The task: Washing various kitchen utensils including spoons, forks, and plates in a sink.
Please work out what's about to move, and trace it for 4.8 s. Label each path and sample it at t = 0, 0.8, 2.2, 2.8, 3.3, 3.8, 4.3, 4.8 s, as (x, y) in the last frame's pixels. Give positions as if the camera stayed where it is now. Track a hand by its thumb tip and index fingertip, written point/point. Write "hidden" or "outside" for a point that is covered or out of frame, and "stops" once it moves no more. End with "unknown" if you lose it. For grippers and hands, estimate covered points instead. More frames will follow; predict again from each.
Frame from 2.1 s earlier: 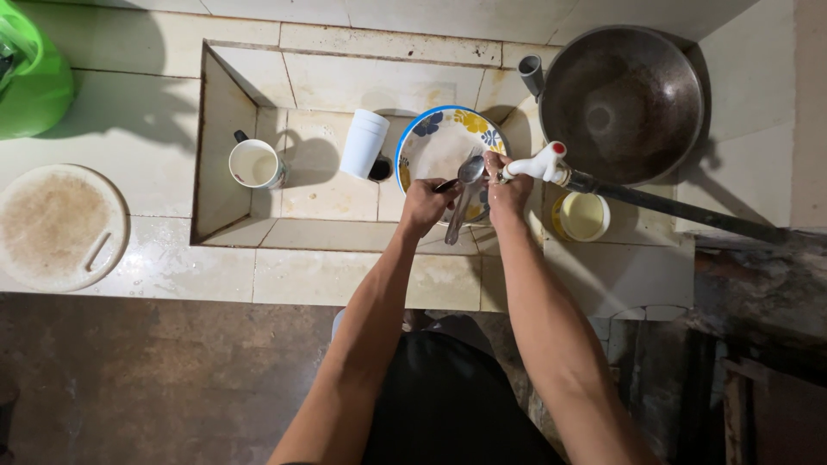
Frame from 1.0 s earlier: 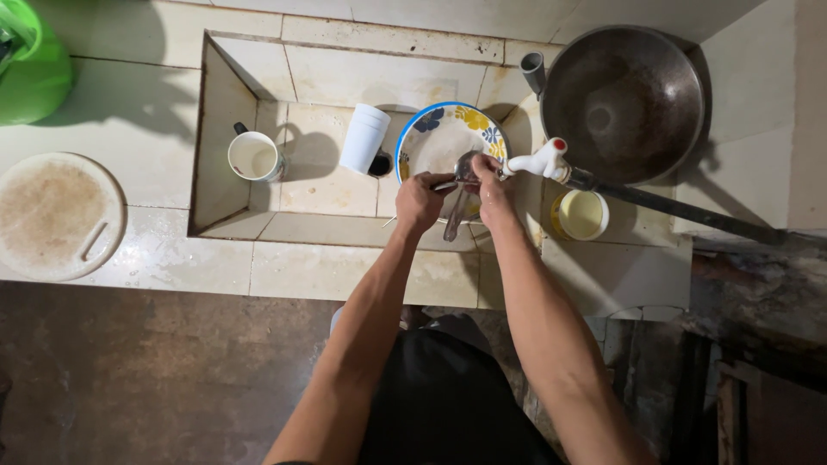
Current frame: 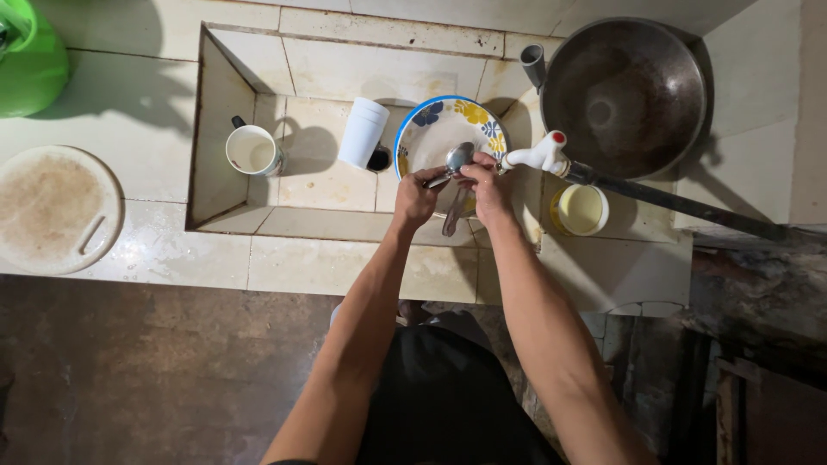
metal spoon: (439, 177) (451, 186) (463, 178) (462, 171) (464, 166) (469, 168) (478, 168) (463, 158)
metal spoon: (454, 168) (464, 177) (478, 189) (479, 185) (476, 188) (487, 171) (493, 166) (481, 155)
left hand: (445, 181)/(448, 169) (457, 191)/(457, 178) (470, 159)/(473, 164) (468, 161)/(476, 176) (475, 146)/(477, 174) (477, 159)/(477, 166) (484, 171)/(486, 197) (463, 185)/(465, 204)
right hand: (464, 168)/(462, 161) (475, 150)/(473, 160) (482, 152)/(494, 142) (486, 149)/(489, 153) (487, 150)/(486, 151) (490, 147)/(486, 158) (500, 131)/(490, 138) (470, 137)/(463, 151)

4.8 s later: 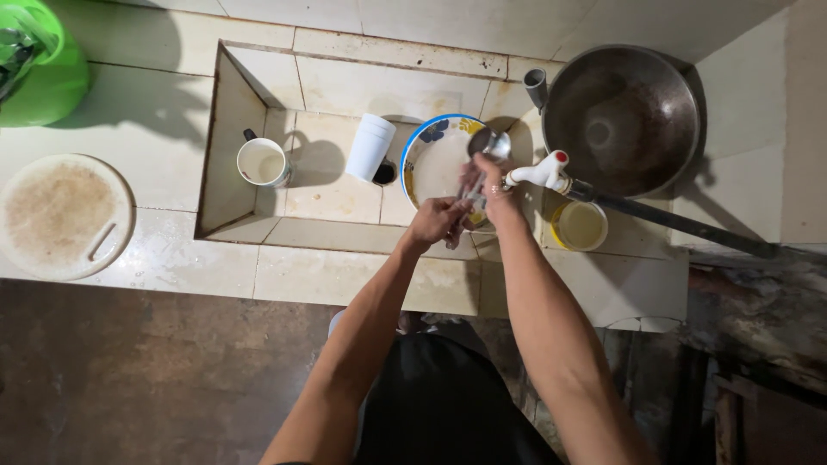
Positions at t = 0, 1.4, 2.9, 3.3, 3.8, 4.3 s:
metal spoon: (468, 174) (147, 157) (3, 184) outside outside outside
metal spoon: (485, 172) (160, 154) (13, 134) outside outside outside
left hand: (467, 200)/(468, 218) (150, 200)/(181, 190) outside outside outside (58, 198)/(51, 199)
right hand: (474, 155)/(467, 168) (188, 169)/(189, 172) (64, 128)/(63, 117) (38, 144)/(48, 120) (39, 149)/(50, 136) (126, 166)/(122, 161)

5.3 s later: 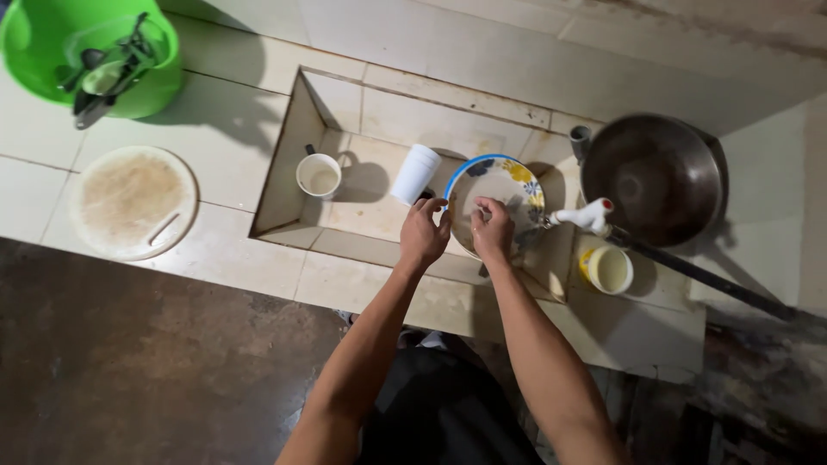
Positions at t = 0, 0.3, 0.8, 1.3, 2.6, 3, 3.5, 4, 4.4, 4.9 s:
metal fork: (498, 239) (498, 239) (498, 239) (499, 228) (507, 226) (501, 231) (510, 223) (500, 237) (512, 230) (501, 213)
metal fork: (500, 239) (500, 239) (500, 239) (508, 229) (516, 227) (525, 231) (529, 237) (522, 234) (520, 239) (520, 230)
left hand: (447, 214)/(445, 203) (464, 223)/(462, 212) (479, 237)/(478, 227) (508, 233)/(493, 219) (528, 203)/(522, 224) (518, 211)/(519, 207) (532, 194)/(520, 218) (524, 211)/(530, 204) (539, 201)/(528, 214) (520, 196)/(515, 211)
right hand: (477, 210)/(478, 200) (489, 225)/(491, 212) (502, 233)/(508, 222) (516, 226)/(514, 228) (527, 206)/(527, 207) (538, 204)/(534, 204) (545, 193)/(528, 212) (541, 202)/(532, 206) (533, 206)/(525, 209) (528, 201)/(527, 200)

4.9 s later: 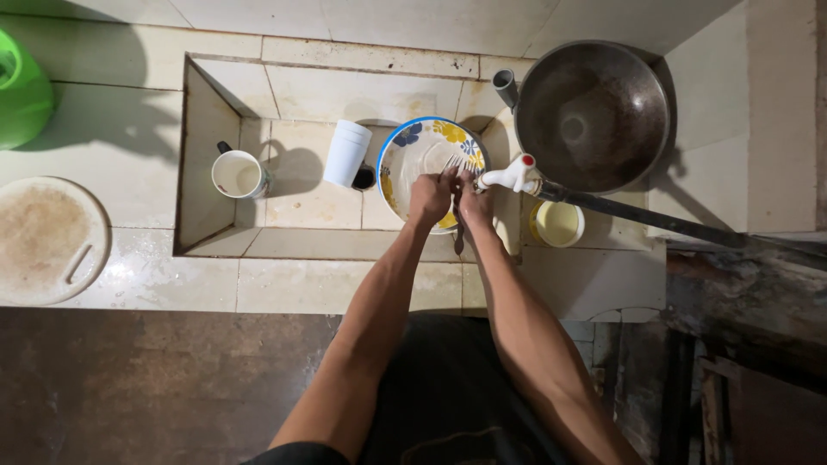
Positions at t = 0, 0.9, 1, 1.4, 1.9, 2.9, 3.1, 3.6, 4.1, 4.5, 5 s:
metal fork: (442, 187) (438, 191) (437, 194) (457, 177) (458, 170) (454, 173) (458, 163) (462, 161) (461, 164) (457, 165) (454, 176)
metal fork: (464, 204) (465, 190) (467, 189) (475, 189) (478, 185) (477, 177) (475, 175) (477, 177) (478, 178) (472, 182) (464, 194)
left hand: (453, 170)/(453, 185) (454, 176)/(458, 192) (455, 174)/(461, 192) (464, 180)/(472, 185) (461, 178)/(465, 195) (464, 193)/(469, 195) (466, 200)/(469, 200) (458, 180)/(465, 199) (456, 186)/(463, 203) (456, 191)/(464, 202) (456, 194)/(459, 205)
right hand: (466, 171)/(466, 169) (456, 172)/(455, 172) (457, 170)/(457, 172) (482, 152)/(477, 159) (461, 167)/(457, 166) (456, 171)/(451, 169) (457, 169)/(454, 166) (459, 162)/(456, 173) (465, 154)/(461, 157) (464, 157)/(458, 156) (455, 168)/(450, 174)

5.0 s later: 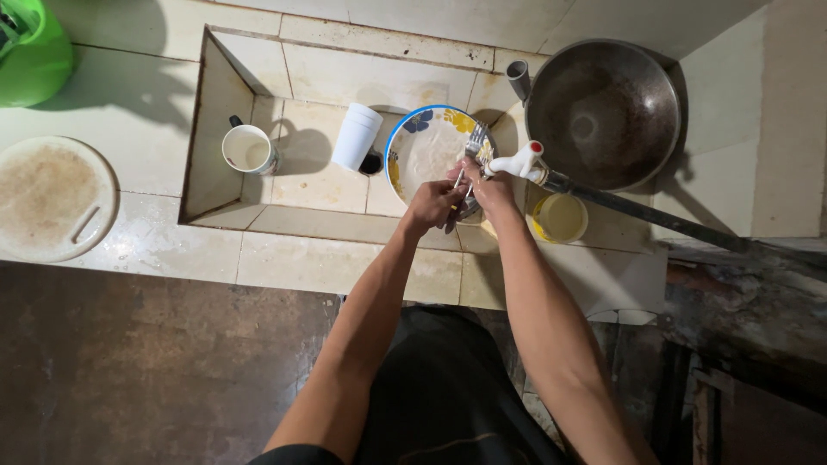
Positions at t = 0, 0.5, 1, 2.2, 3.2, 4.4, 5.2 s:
metal fork: (463, 168) (462, 168) (445, 175) (269, 127) outside outside hidden
metal fork: (472, 187) (465, 182) (459, 170) (315, 136) (60, 139) outside hidden
left hand: (464, 186)/(466, 198) (455, 193)/(459, 199) (439, 187)/(441, 203) (282, 166)/(297, 158) (33, 232)/(32, 218) outside (112, 203)/(144, 203)
right hand: (464, 160)/(459, 166) (466, 157)/(474, 143) (461, 142)/(453, 145) (311, 133)/(306, 144) (78, 152)/(60, 127) (9, 113)/(22, 96) (158, 143)/(158, 142)

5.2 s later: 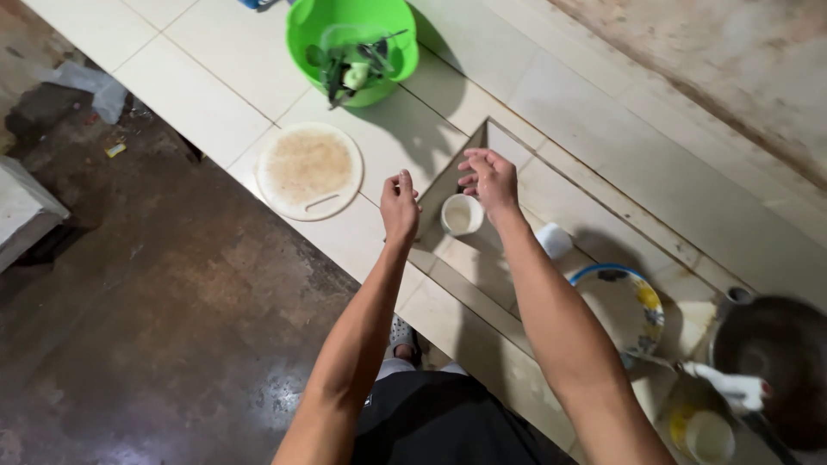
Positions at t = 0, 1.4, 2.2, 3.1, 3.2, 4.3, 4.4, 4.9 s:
floral patterned plate: (612, 316) (638, 299) (610, 296) (632, 309) (636, 310) (717, 291) (692, 281) (639, 297)
left hand: (404, 171)/(408, 180) (581, 322)/(582, 317) (554, 310)/(560, 307) (573, 318)/(580, 317) (578, 322)/(585, 318) (655, 276)/(649, 273) (630, 259)/(630, 266) (592, 258)/(589, 266)
right hand: (474, 157)/(466, 154) (634, 333)/(652, 318) (629, 319)/(640, 325) (653, 335)/(656, 329) (657, 334)/(662, 327) (671, 304)/(644, 296) (672, 304)/(646, 297) (682, 322)/(675, 317)

